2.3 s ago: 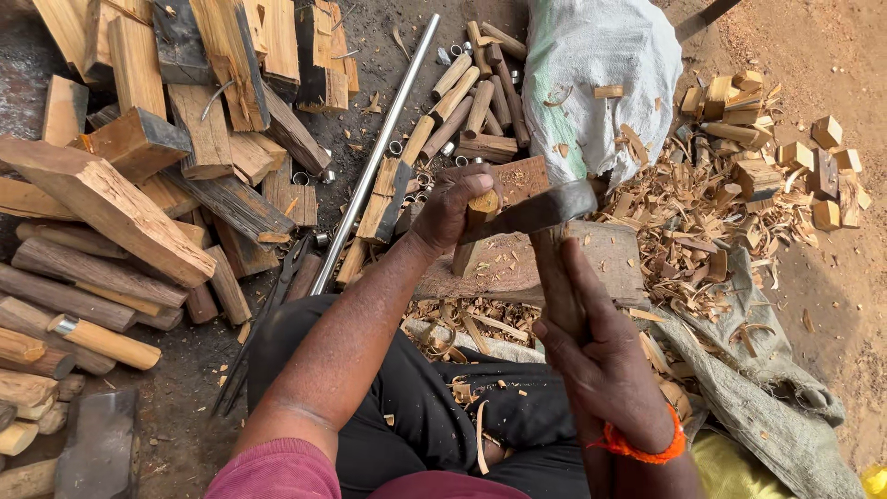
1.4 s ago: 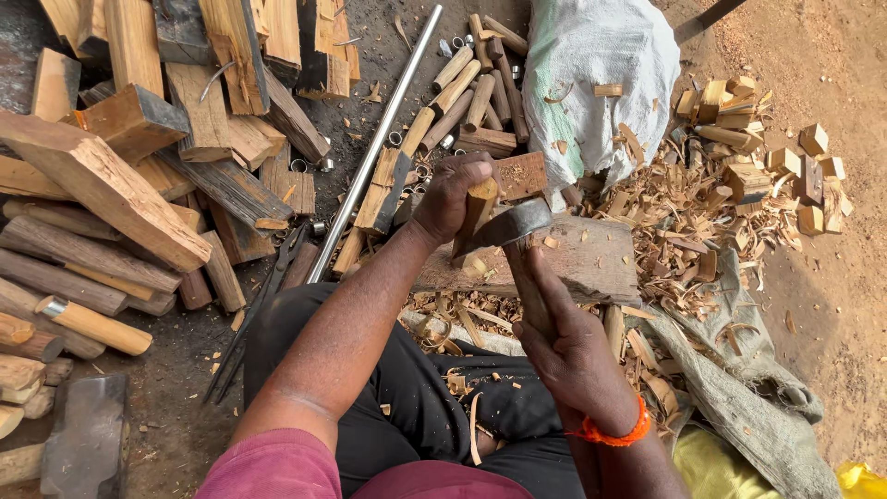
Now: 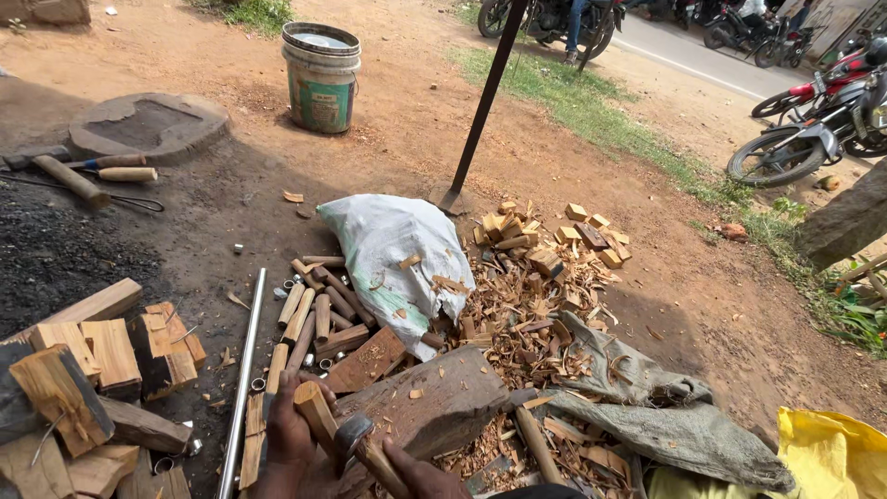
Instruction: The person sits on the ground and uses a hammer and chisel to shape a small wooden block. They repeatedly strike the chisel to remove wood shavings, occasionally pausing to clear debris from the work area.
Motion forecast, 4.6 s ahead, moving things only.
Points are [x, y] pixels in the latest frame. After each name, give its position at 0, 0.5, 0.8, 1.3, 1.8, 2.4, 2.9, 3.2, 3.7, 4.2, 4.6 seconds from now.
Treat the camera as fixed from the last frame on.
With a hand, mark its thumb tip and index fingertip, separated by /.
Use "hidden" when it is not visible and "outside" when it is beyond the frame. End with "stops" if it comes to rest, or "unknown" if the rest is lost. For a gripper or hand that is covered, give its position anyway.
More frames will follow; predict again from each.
steel adze with wooden handle: [369, 453] [385, 452] [385, 452] [385, 452] [385, 452] [385, 452] [452, 436] [441, 439] [408, 431] [336, 434] [263, 434]
small narrow wooden block: [322, 423] [319, 405] [316, 406] [309, 389] [334, 402] [318, 424] [318, 424] [318, 424] [311, 419] [298, 421] [300, 422]
left hand: [280, 377]/[317, 391] [266, 368]/[318, 380] [262, 378]/[310, 379] [331, 393]/[316, 396] [339, 417]/[307, 368] [537, 428]/[555, 426] [343, 449]/[311, 408] [322, 434]/[295, 397] [326, 381]/[297, 362] [300, 362]/[320, 376] [308, 369]/[323, 382]
right hand: [397, 487]/[391, 426] outside [435, 493]/[437, 467] [450, 475]/[459, 418] outside/[495, 423] [808, 417]/[844, 424] outside/[479, 489] outside/[490, 484] [473, 493]/[463, 416] [431, 493]/[415, 416] [407, 486]/[371, 412]

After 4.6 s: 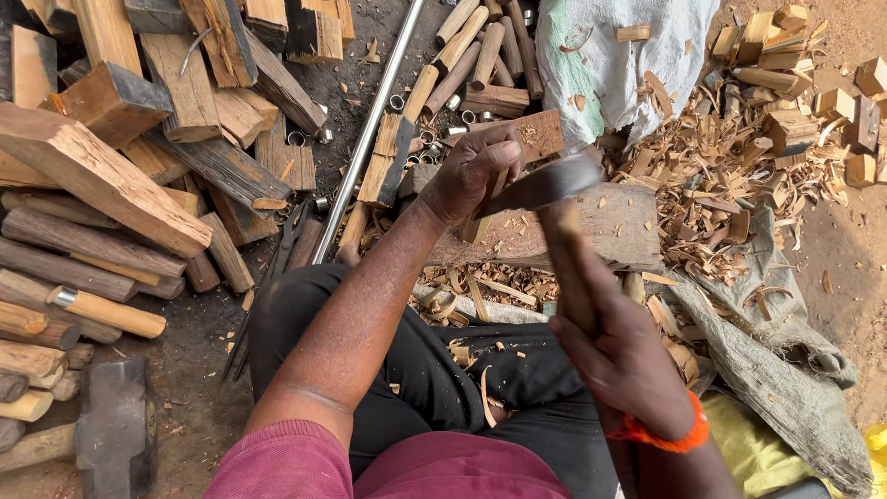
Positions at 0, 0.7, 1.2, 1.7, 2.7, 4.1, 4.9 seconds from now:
steel adze with wooden handle: [563, 229] [578, 241] [552, 253] [529, 261] [518, 264] [607, 245] [681, 226]
small narrow wooden block: [485, 202] [479, 204] [482, 198] [478, 195] [472, 204] [470, 196] [470, 193]
left hand: [513, 148]/[512, 171] [515, 142]/[510, 171] [515, 144]/[514, 169] [495, 125]/[505, 160] [486, 137]/[492, 166] [486, 127]/[495, 157] [483, 142]/[486, 170]
right hand: [559, 330]/[579, 245] [568, 338]/[603, 253] [542, 318]/[579, 246] [539, 331]/[559, 252] [530, 327]/[543, 247] [582, 333]/[628, 247] [607, 340]/[684, 242]

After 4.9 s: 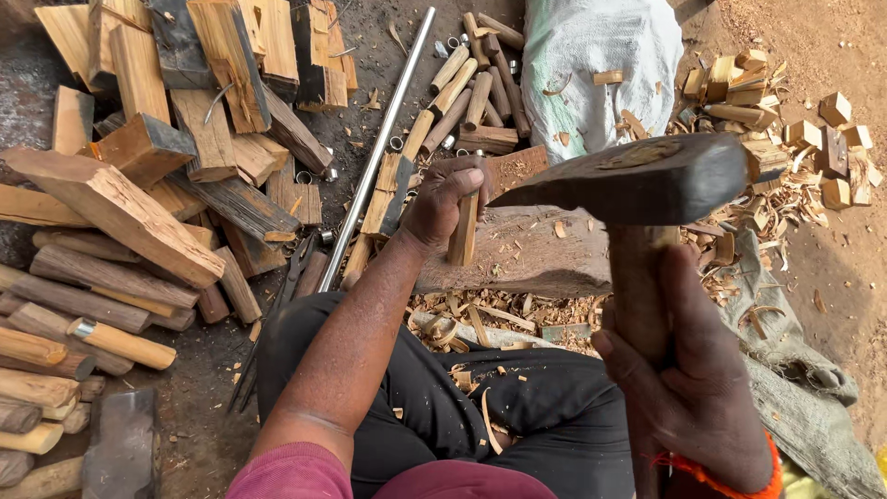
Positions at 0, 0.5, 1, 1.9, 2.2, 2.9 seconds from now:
steel adze with wooden handle: [640, 247] [611, 238] [525, 273] [627, 251] [546, 246] [535, 245]
left hand: [475, 174]/[478, 200] [473, 165]/[475, 194] [464, 136]/[483, 174] [470, 169]/[477, 196] [463, 160]/[470, 186] [456, 149]/[468, 179]
right hand: [598, 353]/[660, 260] [574, 334]/[617, 245] [517, 331]/[536, 250] [562, 340]/[613, 248] [547, 334]/[568, 261] [535, 331]/[557, 250]

